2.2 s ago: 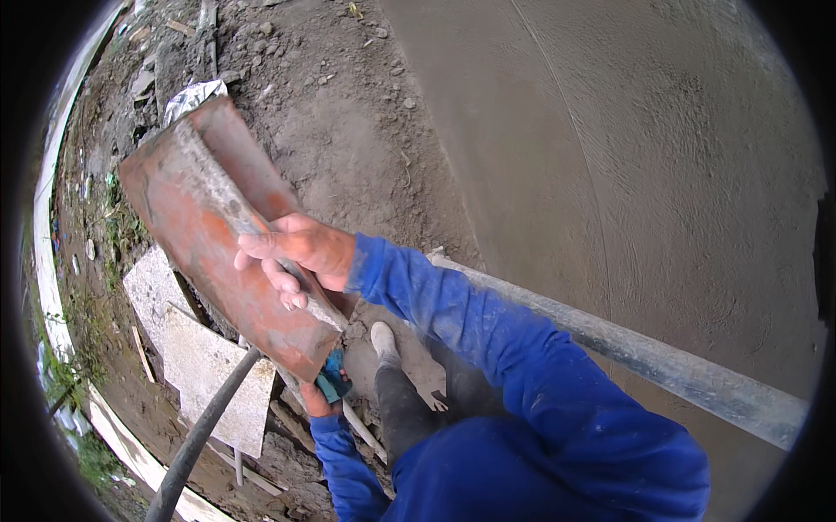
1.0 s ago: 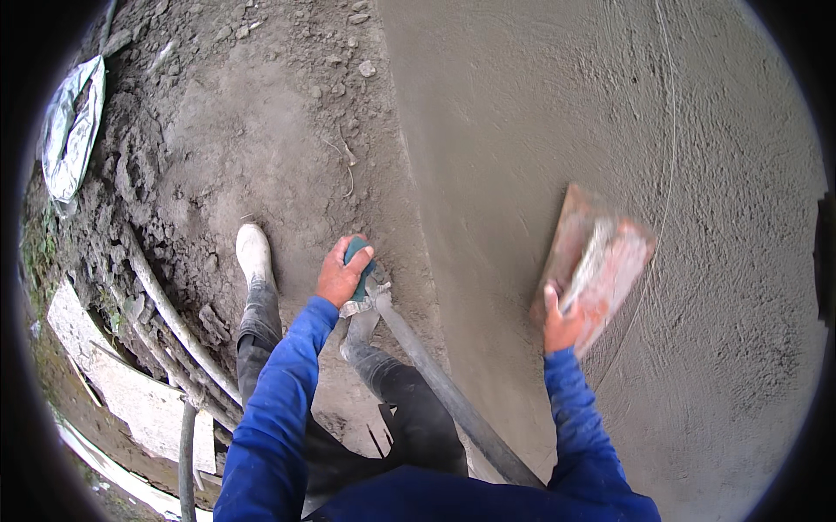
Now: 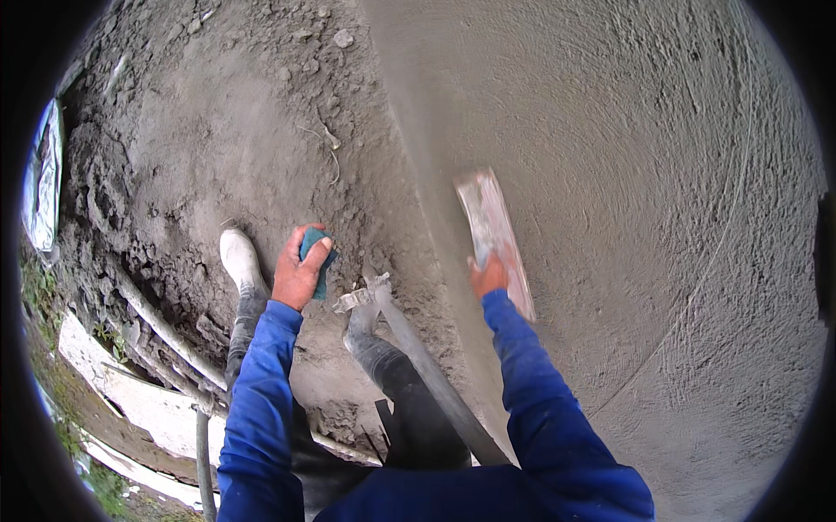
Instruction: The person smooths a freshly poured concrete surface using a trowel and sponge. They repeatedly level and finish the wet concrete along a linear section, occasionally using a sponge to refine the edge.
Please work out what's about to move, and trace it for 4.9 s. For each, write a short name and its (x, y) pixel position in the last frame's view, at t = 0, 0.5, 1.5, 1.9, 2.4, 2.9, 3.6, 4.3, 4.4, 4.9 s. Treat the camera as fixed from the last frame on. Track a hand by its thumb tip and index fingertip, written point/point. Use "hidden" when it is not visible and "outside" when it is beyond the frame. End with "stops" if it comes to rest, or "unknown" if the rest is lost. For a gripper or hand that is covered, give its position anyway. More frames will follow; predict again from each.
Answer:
orange rectangular plastering trowel: (495, 244) (479, 168) (524, 109) (549, 270) (522, 314) (532, 377) (504, 223) (534, 299) (558, 282) (536, 261)
teal sponge: (316, 260) (323, 252) (314, 245) (299, 252) (287, 267) (522, 262) (339, 274) (311, 267) (312, 268) (295, 263)
left hand: (324, 246)/(319, 235) (334, 239)/(329, 228) (326, 231)/(321, 222) (310, 240)/(305, 230) (290, 252)/(287, 246) (526, 238)/(514, 236) (343, 263)/(334, 252) (319, 252)/(310, 244) (320, 257)/(311, 249) (291, 249)/(286, 241)
right hand: (472, 263)/(493, 252) (458, 206)/(482, 186) (485, 162)/(510, 143) (530, 305)/(550, 281) (511, 342)/(515, 331) (514, 404)/(527, 394) (481, 260)/(500, 239) (512, 311)/(532, 294) (530, 300)/(551, 286) (515, 296)/(536, 286)

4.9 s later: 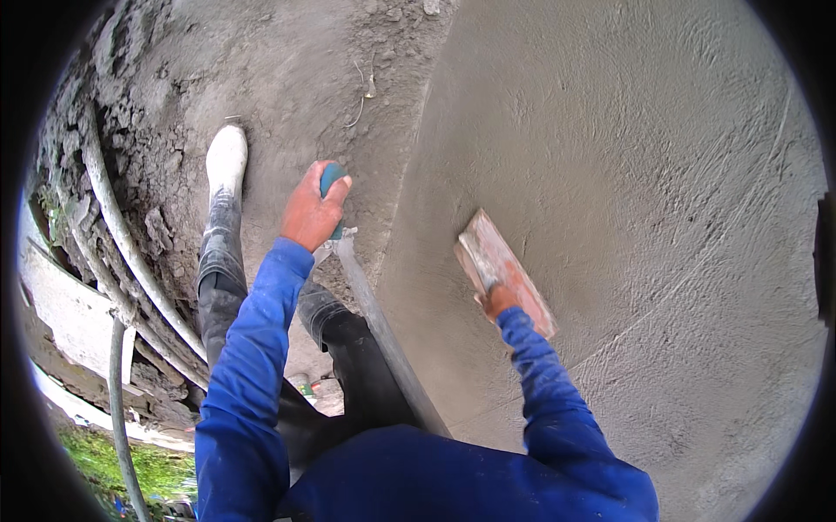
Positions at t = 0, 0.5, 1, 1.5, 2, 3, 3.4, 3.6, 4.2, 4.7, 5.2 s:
orange rectangular plastering trowel: (504, 274) (510, 188) (548, 170) (543, 274) (503, 323) (547, 112) (452, 292) (489, 307) (435, 302) (432, 202) (460, 161)
teal sponge: (334, 196) (319, 198) (323, 218) (313, 210) (314, 209) (312, 197) (307, 215) (308, 215) (307, 215) (359, 195) (357, 192)
left hand: (342, 182)/(331, 169) (331, 187)/(322, 173) (330, 209)/(321, 191) (321, 201)/(313, 185) (323, 203)/(316, 186) (320, 192)/(314, 176) (318, 213)/(312, 193) (322, 212)/(314, 193) (322, 201)/(314, 180) (368, 191)/(366, 171) (368, 187)/(364, 169)
right hand: (479, 295)/(495, 293) (486, 198)/(504, 196) (519, 176)/(530, 178) (515, 270)/(518, 268) (485, 325)/(494, 323) (519, 107)/(534, 117) (441, 304)/(444, 303) (471, 320)/(476, 319) (418, 312)/(436, 304) (410, 211)/(428, 205) (426, 184)/(438, 176)

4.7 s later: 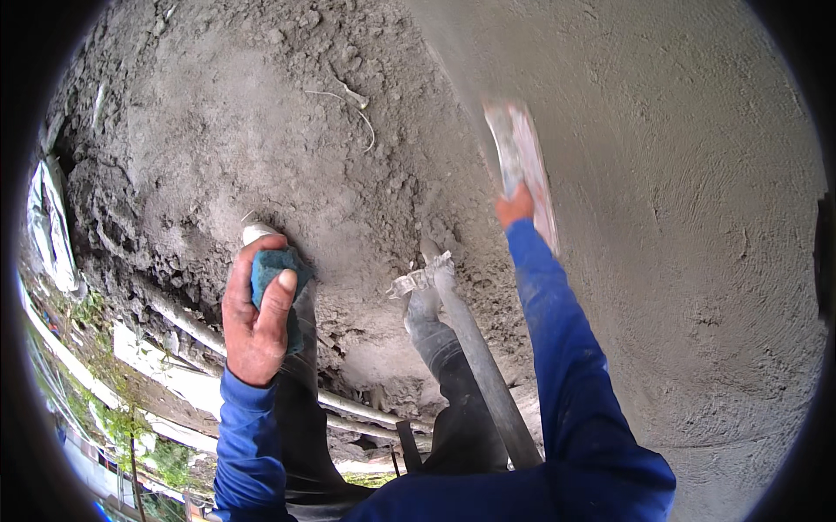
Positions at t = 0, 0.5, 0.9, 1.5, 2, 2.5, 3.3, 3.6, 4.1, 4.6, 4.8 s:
orange rectangular plastering trowel: (524, 177) (517, 110) (574, 234) (573, 275) (556, 288) (536, 212) (572, 239) (611, 368) hidden (479, 506) (493, 462)
teal sponge: (278, 287) (281, 280) (276, 289) (262, 281) (252, 268) (251, 265) (232, 298) (237, 373) (156, 454) (231, 480) (233, 518)
left hand: (287, 275)/(282, 247) (292, 266)/(286, 241) (285, 277)/(279, 254) (267, 269)/(262, 246) (255, 255)/(251, 232) (243, 259)/(238, 227) (233, 280)/(232, 253) (238, 357)/(229, 334) (168, 453)/(164, 440) (250, 490)/(222, 466) outside/(231, 504)
right hand: (502, 202)/(522, 183) (490, 165)/(503, 145) (540, 261)/(548, 237) (548, 300)/(561, 283) (546, 303)/(560, 289) (516, 247)/(534, 229) (553, 276)/(568, 258) (587, 393)/(588, 391) unknown

